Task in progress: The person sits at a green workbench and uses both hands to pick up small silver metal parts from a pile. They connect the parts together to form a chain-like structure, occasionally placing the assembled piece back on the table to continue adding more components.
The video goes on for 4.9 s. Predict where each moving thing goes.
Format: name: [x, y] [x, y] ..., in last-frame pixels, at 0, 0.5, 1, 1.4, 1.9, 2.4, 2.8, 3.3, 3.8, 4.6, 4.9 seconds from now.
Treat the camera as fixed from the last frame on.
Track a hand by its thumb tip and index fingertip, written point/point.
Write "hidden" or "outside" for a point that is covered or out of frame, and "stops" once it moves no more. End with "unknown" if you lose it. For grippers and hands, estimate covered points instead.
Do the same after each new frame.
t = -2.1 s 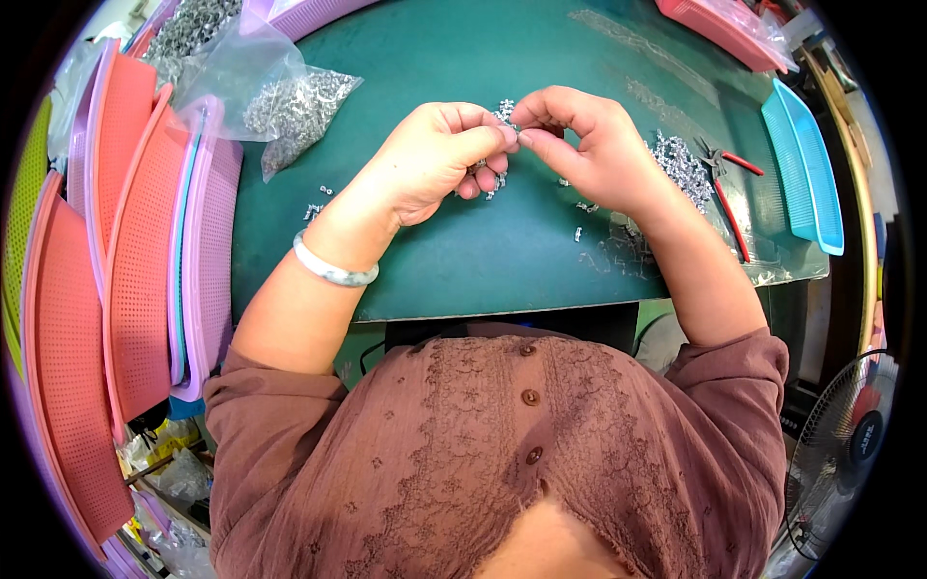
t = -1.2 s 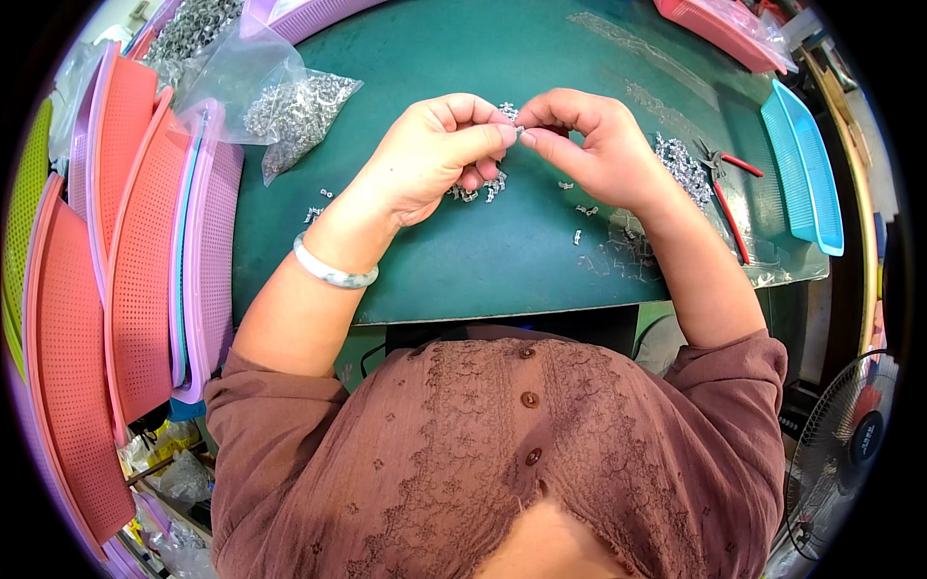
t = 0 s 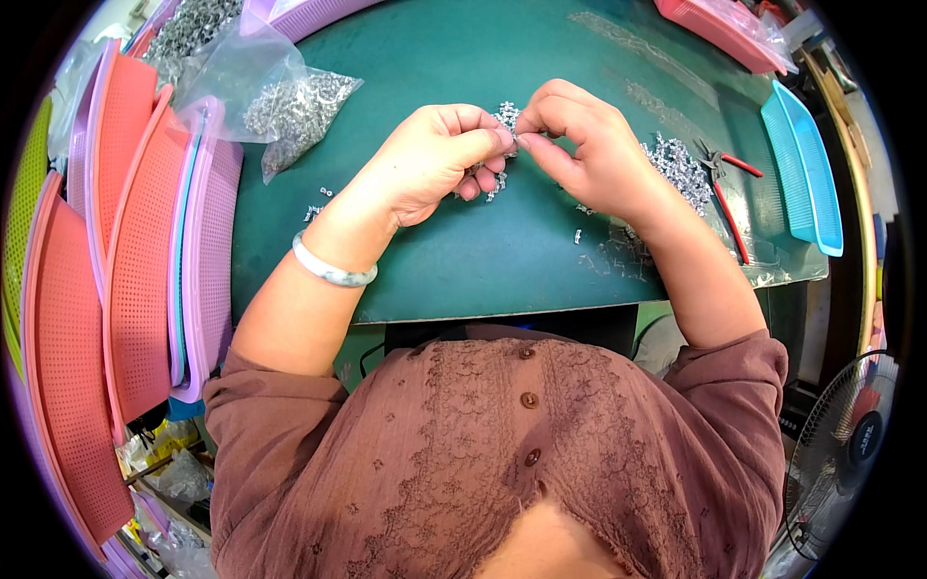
small silver metal link: [514, 139] [517, 135] [523, 136] [536, 197] stops
left hand: [508, 134]/[511, 144] [507, 135]/[511, 139] [504, 131]/[508, 137] [494, 120]/[500, 128] [505, 138]/[503, 147] [508, 129]/[509, 140] [508, 127]/[510, 143] [500, 124]/[502, 138] [498, 127]/[496, 138] [494, 122]/[492, 133] [494, 121]/[492, 131]
right hand: [530, 141]/[533, 132] [530, 139]/[529, 131] [542, 147]/[542, 139] [531, 159]/[531, 149] [534, 144]/[534, 139] [537, 127]/[526, 123] [532, 135]/[522, 134] [560, 160]/[559, 154] [523, 146]/[527, 143] [547, 152]/[533, 147] [516, 157]/[516, 150]

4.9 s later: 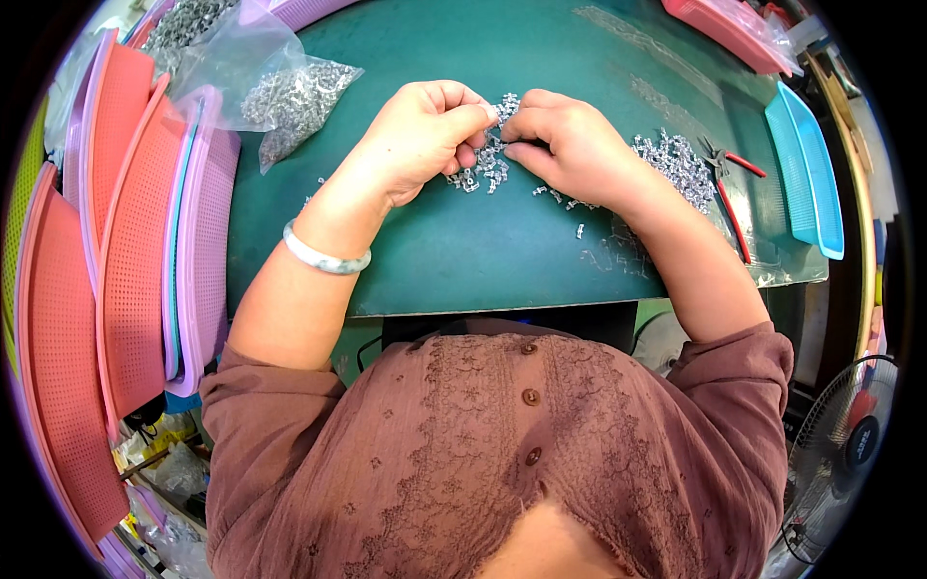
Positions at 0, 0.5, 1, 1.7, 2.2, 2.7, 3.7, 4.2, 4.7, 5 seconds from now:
handful of small silver metal parts: hidden hidden hidden [477, 155] hidden hidden [464, 136] [454, 132] [454, 134] [462, 150]
small silver metal link: [503, 145] [517, 138] [517, 126] [520, 123] [520, 122] [520, 118] hidden hidden hidden hidden
small silver metal link: hidden hidden hidden hidden hidden hidden hidden hidden [510, 168] [516, 146]
left hand: [496, 112]/[494, 122] [503, 128]/[502, 143] [509, 121]/[510, 130] [511, 125]/[518, 132] [515, 123]/[516, 128] [512, 123]/[514, 122] [487, 103]/[495, 112] [480, 94]/[489, 102] [482, 95]/[489, 103] [493, 115]/[500, 127]
right hand: [518, 149]/[518, 143] [532, 140]/[532, 135] [532, 130]/[529, 127] [535, 126]/[531, 122] [535, 124]/[527, 118] [540, 121]/[529, 112] [544, 143]/[541, 138] [532, 168]/[521, 161] [532, 168]/[528, 162] [535, 146]/[536, 140]

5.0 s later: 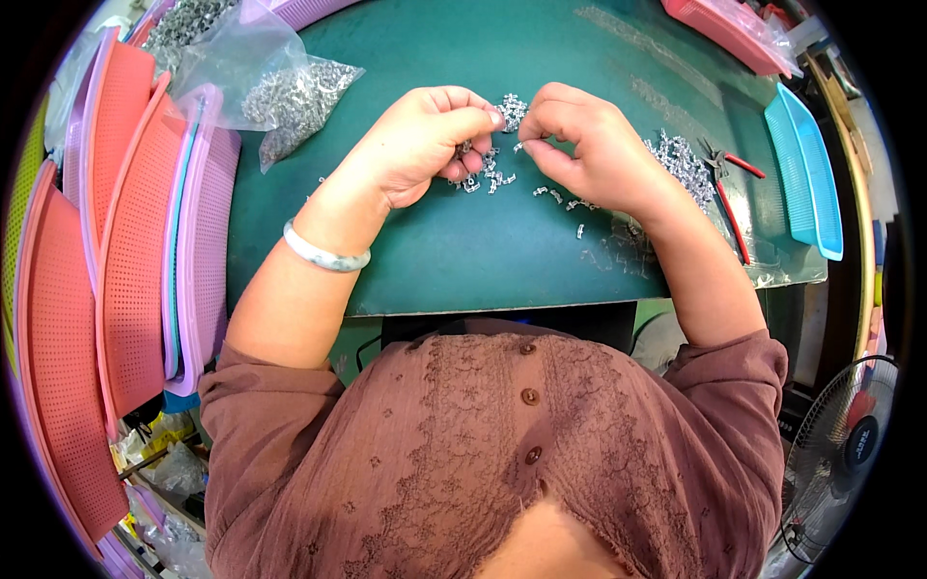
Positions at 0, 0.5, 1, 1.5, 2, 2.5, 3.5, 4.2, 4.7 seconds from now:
handful of small silver metal parts: [463, 149] [470, 162] [472, 159] [475, 157] [465, 126] [469, 164] hidden [460, 131] [466, 155]
small silver metal link: [517, 146] [521, 126] [520, 127] [522, 128] hidden hidden hidden hidden hidden
small silver metal link: hidden hidden hidden hidden [508, 178] [519, 139] [524, 127] hidden hidden
left hand: [495, 115]/[501, 127] [511, 128]/[515, 140] [513, 130]/[516, 137] [511, 128]/[517, 131] [478, 98]/[490, 96] [504, 127]/[506, 144] [511, 125]/[512, 126] [479, 98]/[488, 104] [501, 122]/[504, 132]
right hand: [536, 146]/[537, 140] [540, 129]/[539, 118] [536, 131]/[532, 124] [536, 130]/[532, 123] [528, 178]/[523, 169] [538, 145]/[540, 137] [535, 136]/[532, 123] [537, 162]/[534, 150] [536, 144]/[541, 139]

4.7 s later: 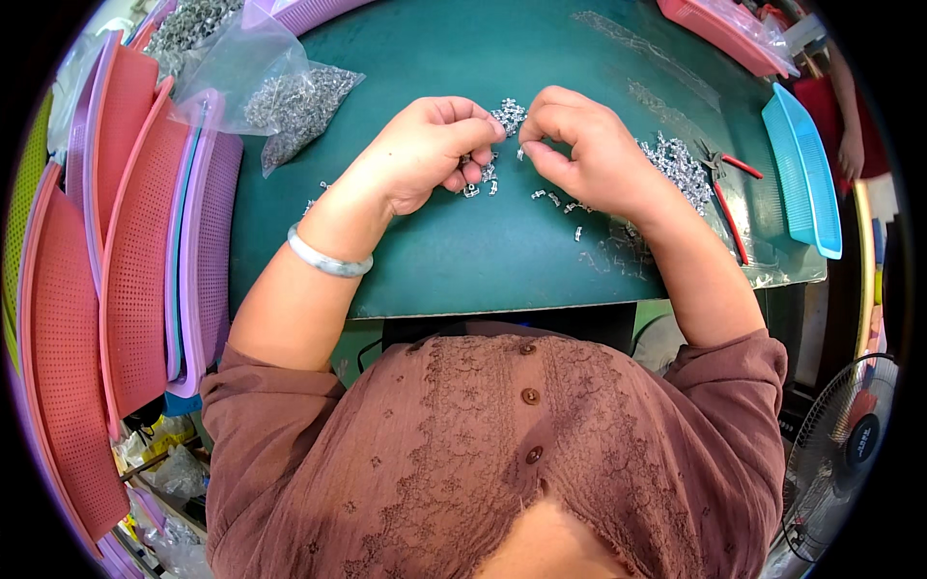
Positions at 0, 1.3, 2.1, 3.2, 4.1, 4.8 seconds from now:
handful of small silver metal parts: [465, 159] [474, 158] [461, 125] [478, 172] hidden [460, 131]
small silver metal link: [520, 153] [518, 128] hidden hidden hidden hidden
left hand: [498, 126]/[501, 137] [506, 122]/[518, 138] [466, 92]/[482, 93] [513, 135]/[515, 154] [518, 147]/[517, 139] [473, 102]/[484, 97]
right hand: [534, 147]/[538, 143] [538, 131]/[536, 125] [522, 192]/[513, 184] [539, 148]/[538, 138] [536, 144]/[536, 131] [508, 188]/[507, 179]

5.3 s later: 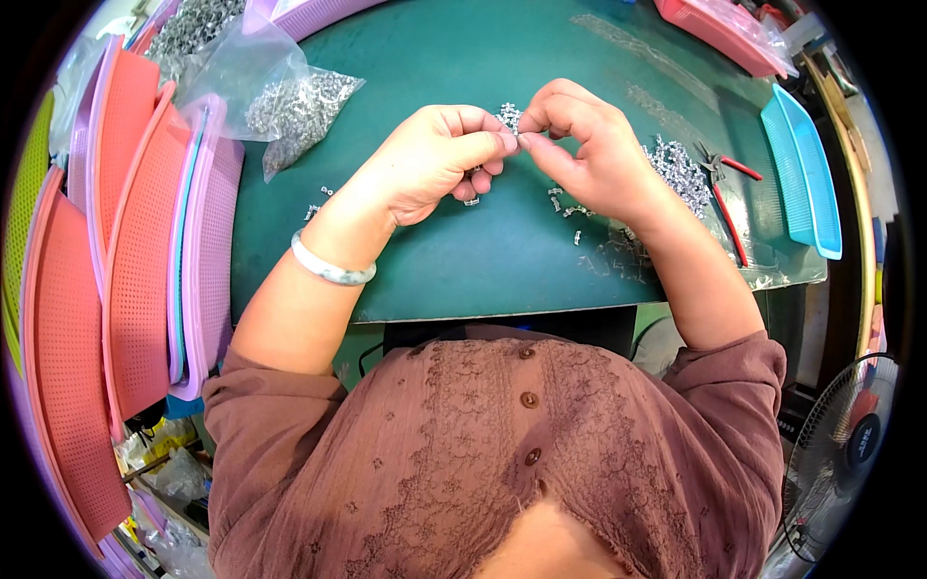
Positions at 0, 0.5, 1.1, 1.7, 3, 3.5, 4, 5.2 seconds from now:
handful of small silver metal parts: [472, 171] [464, 160] [455, 147] hidden [456, 140] [451, 137] [456, 151] hidden
small silver metal link: hidden hidden [494, 158] [511, 140] hidden hidden hidden hidden
small silver metal link: hidden hidden hidden hidden hidden [518, 159] [512, 158] [508, 130]
right hand: [533, 139]/[534, 132] [535, 136]/[533, 130] [511, 166]/[511, 155] [527, 143]/[527, 134] [519, 157]/[513, 144] [540, 161]/[535, 152] [526, 166]/[529, 155] [518, 139]/[513, 135]

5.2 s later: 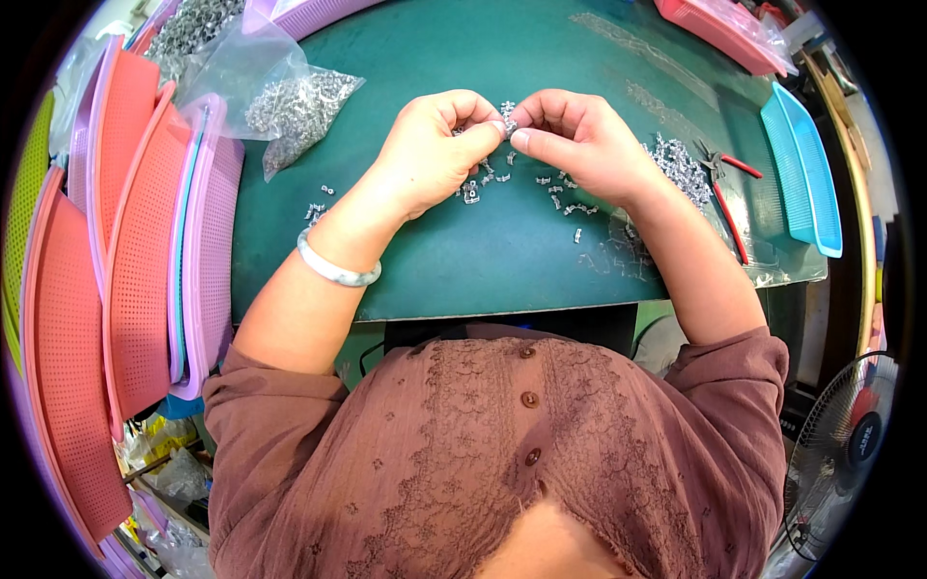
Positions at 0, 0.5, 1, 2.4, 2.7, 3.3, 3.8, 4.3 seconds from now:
left hand: [507, 127]/[506, 132] [495, 111]/[496, 114] [505, 129]/[500, 132] [493, 119]/[501, 127] [493, 126]/[502, 135] [497, 125]/[501, 135] [510, 118]/[510, 127] [504, 113]/[506, 122]
right hand: [519, 136]/[514, 133] [520, 124]/[514, 123] [522, 127]/[520, 121] [517, 126]/[516, 115] [522, 127]/[518, 121] [524, 137]/[530, 128] [529, 122]/[534, 116] [526, 122]/[525, 112]

